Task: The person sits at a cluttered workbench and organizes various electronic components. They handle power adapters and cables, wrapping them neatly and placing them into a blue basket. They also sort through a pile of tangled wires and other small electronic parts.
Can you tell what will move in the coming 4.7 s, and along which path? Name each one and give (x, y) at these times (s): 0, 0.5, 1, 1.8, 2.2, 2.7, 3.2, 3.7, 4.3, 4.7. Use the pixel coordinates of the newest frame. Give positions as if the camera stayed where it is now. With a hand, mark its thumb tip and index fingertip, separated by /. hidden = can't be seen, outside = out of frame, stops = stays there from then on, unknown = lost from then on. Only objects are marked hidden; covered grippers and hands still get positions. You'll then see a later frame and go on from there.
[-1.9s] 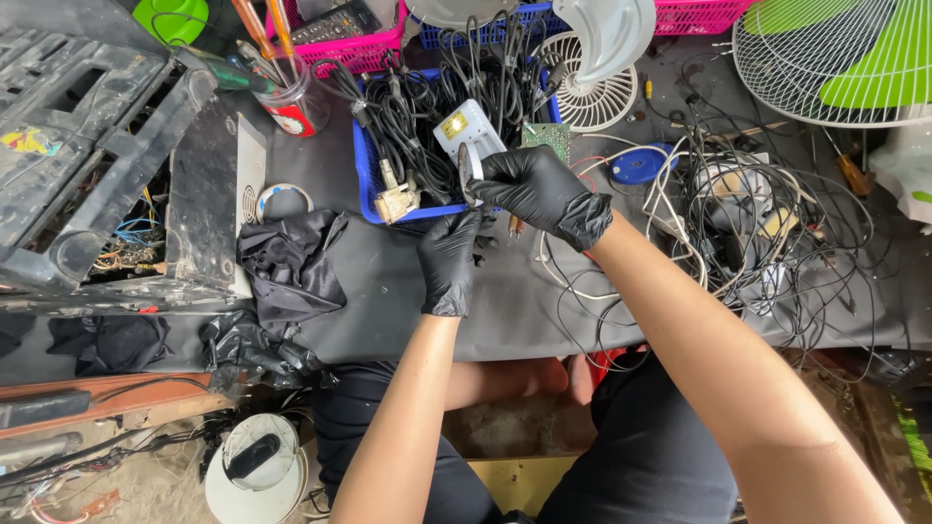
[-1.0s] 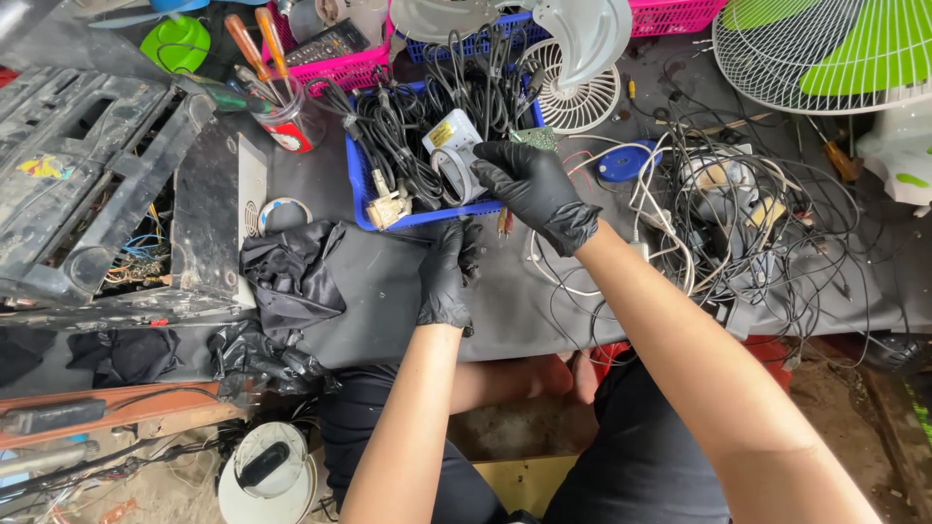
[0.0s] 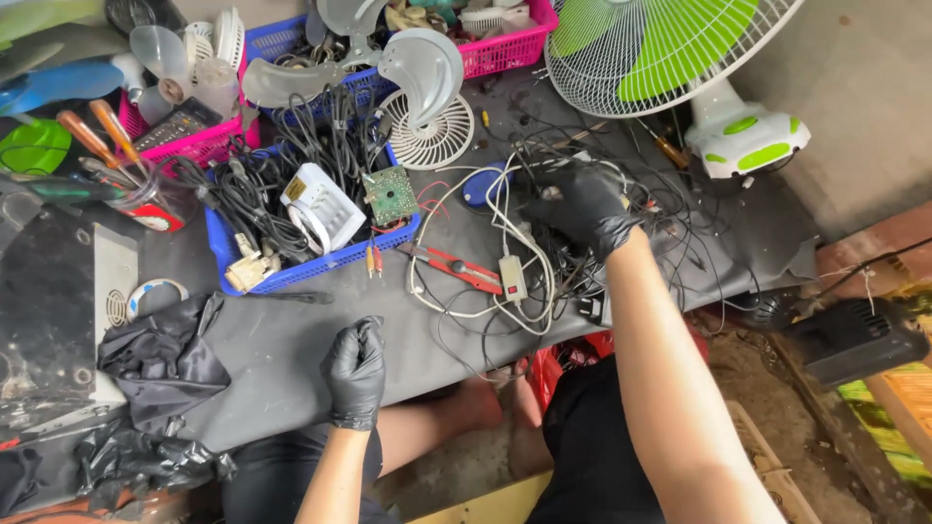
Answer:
white power cord with inline switch: (511, 278) (511, 278) (510, 274) (517, 215) (525, 236) (494, 251) (484, 242) (503, 229) (534, 206) (560, 192)
red utility knife: (459, 269) (459, 269) (459, 269) (447, 234) (451, 234) (449, 228) (448, 211) (443, 209) (460, 232) (449, 227)
left hand: (368, 315)/(378, 327) (362, 323)/(376, 321) (429, 307)/(434, 303) (466, 312)/(463, 307) (427, 312)/(417, 302) (427, 278)/(419, 282) (451, 258)/(448, 258) (439, 275)/(438, 274) (501, 313)/(503, 310) (452, 270)/(455, 258)
right hand: (523, 210)/(534, 183) (516, 190)/(536, 188) (539, 135)/(538, 124) (584, 115)/(563, 119) (632, 123)/(616, 111) (547, 162)/(544, 158) (466, 256)/(487, 229) (509, 190)/(507, 171) (622, 129)/(613, 133) (685, 131)/(696, 105)

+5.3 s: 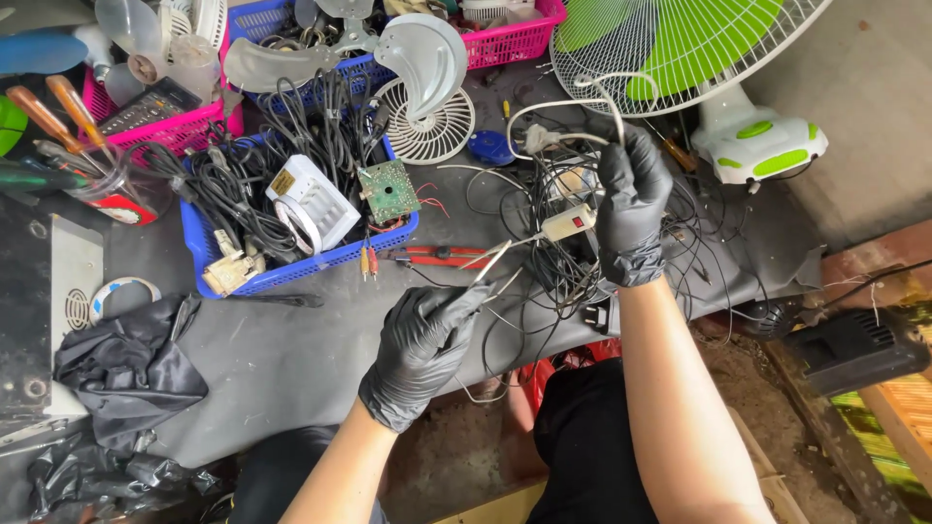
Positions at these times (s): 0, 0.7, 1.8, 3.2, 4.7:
white power cord with inline switch: (568, 223) (551, 206) (559, 211) (383, 298) (481, 155)
left hand: (478, 302)/(484, 291) (433, 282)/(430, 259) (436, 287)/(432, 300) (351, 242)/(330, 201) (481, 310)/(463, 255)
right hand: (612, 144)/(597, 142) (476, 268)/(475, 252) (608, 181)/(562, 157) (196, 53)/(235, 115) (489, 97)/(470, 88)

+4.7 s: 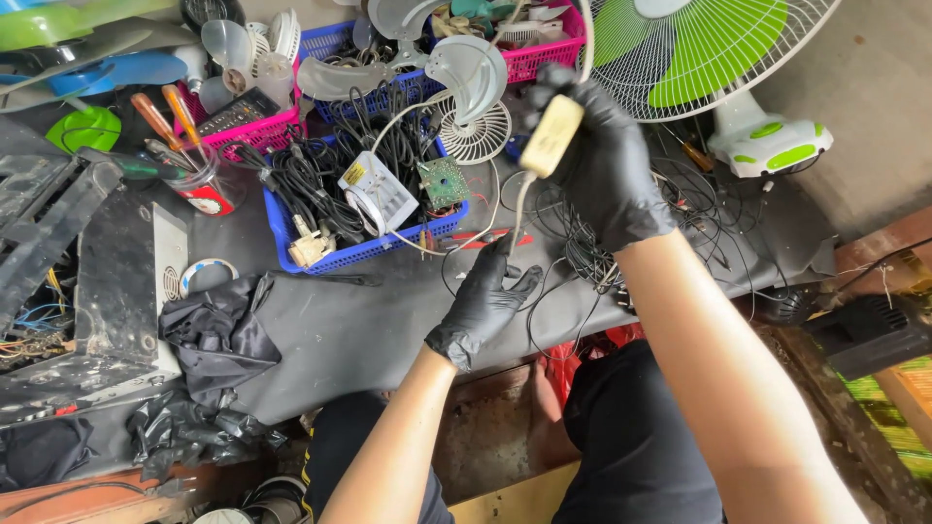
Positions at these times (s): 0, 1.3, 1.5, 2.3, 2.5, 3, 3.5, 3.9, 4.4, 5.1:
white power cord with inline switch: (550, 138) (535, 222) (543, 241) (554, 207) (514, 211) (496, 230) (361, 220) (354, 214) (482, 231) (459, 223)
left hand: (538, 279)/(523, 230) (504, 264)/(510, 281) (516, 269)/(522, 300) (467, 249)/(484, 255) (469, 244)/(491, 248) (468, 255)/(473, 260) (387, 242)/(394, 268) (380, 245)/(384, 259) (499, 266)/(502, 268) (491, 256)/(474, 278)
right hand: (570, 86)/(553, 80) (567, 183)/(565, 197) (555, 200)/(555, 202) (557, 178)/(585, 173) (508, 214)/(503, 217) (486, 224)/(505, 230) (478, 258)/(490, 266) (546, 197)/(558, 205) (497, 225)/(510, 222) (500, 220)/(502, 229)

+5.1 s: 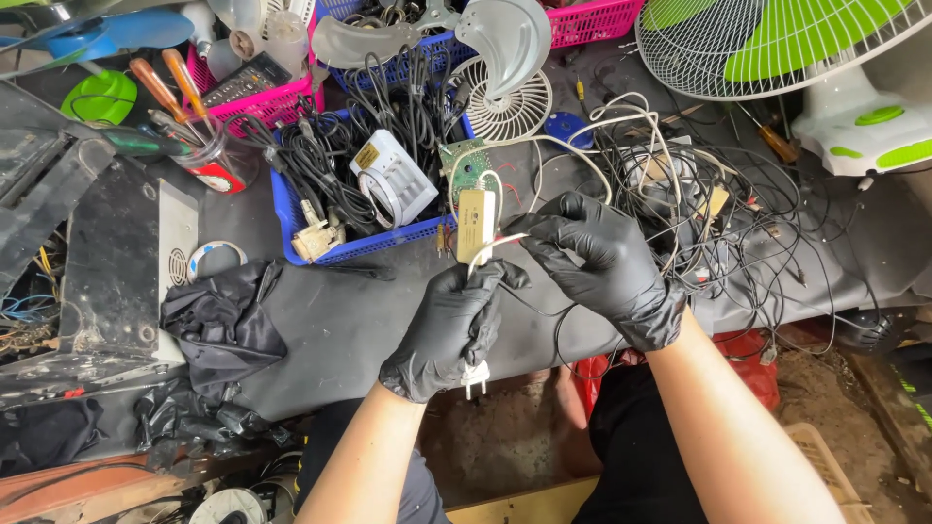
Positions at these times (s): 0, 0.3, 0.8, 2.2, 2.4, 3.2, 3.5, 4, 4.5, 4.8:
white power cord with inline switch: (475, 227) (443, 224) (341, 252) (314, 256) (260, 257) (486, 209) (526, 236) (475, 213) (410, 207) (423, 223)
left hand: (511, 266)/(489, 292) (496, 254)/(490, 279) (440, 246)/(460, 252) (393, 251)/(392, 230) (325, 253)/(355, 268) (526, 319)/(526, 286) (519, 290)/(511, 304) (497, 269)/(498, 269) (486, 255)/(466, 272) (481, 277)/(475, 278)
right hand: (524, 228)/(526, 239) (527, 256)/(524, 262) (441, 296)/(450, 299) (449, 317)/(431, 268) (466, 289)/(466, 289) (488, 279)/(498, 288) (538, 243)/(552, 253) (558, 244)/(560, 268) (479, 284)/(487, 307) (476, 301)/(486, 318)

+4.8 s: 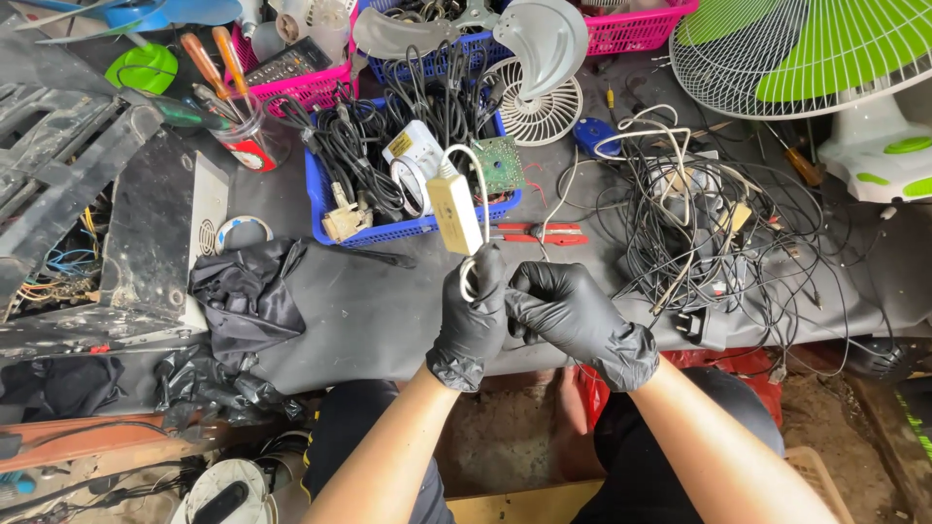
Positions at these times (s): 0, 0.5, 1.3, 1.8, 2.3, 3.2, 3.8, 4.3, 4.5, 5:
white power cord with inline switch: (456, 215) (381, 183) (554, 229) (539, 215) (496, 195) (366, 208) (508, 205) (547, 224) (542, 224) (517, 321)
left hand: (506, 273)/(500, 274) (410, 221)/(423, 258) (547, 290)/(538, 289) (561, 270)/(545, 281) (503, 240)/(510, 244) (454, 256)/(455, 250) (526, 257)/(529, 274) (551, 286)/(557, 274) (549, 286)/(546, 303) (538, 311)/(513, 324)
right hand: (503, 295)/(512, 313) (561, 268)/(573, 273) (549, 281)/(542, 278) (591, 240)/(600, 231) (545, 254)/(532, 264) (507, 308)/(514, 332) (553, 246)/(555, 259) (530, 258)/(541, 270) (535, 243)/(550, 245) (512, 313)/(493, 276)

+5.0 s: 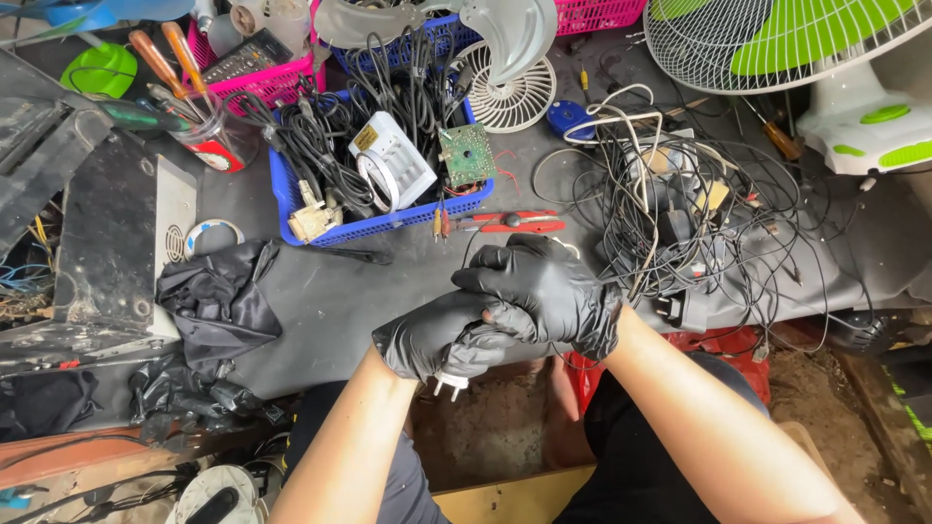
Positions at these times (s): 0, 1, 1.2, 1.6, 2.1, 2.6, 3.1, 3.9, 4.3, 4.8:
roll of clear tape: (379, 180) (379, 180) (379, 180) (379, 180) (385, 183) (434, 181) (510, 256) (520, 265) stops
white power cord with inline switch: (488, 317) (503, 282) (498, 290) (477, 272) (498, 259) (490, 260) (489, 214) (498, 217) (510, 223) (502, 220)
left hand: (511, 306)/(487, 320) (514, 283)/(509, 281) (502, 276)/(507, 297) (494, 280)/(504, 284) (489, 270)/(490, 293) (484, 263)/(494, 288) (469, 249)/(486, 272) (487, 274)/(487, 298) (493, 277)/(488, 297) (471, 278)/(486, 290)
right hand: (479, 310)/(460, 273) (480, 253)/(493, 253) (479, 246)/(490, 252) (443, 231)/(427, 224) (380, 213)/(367, 186) (451, 232)/(443, 220) (507, 282)/(509, 280) (495, 268)/(515, 291) (501, 272)/(525, 291) (511, 258)/(517, 280)

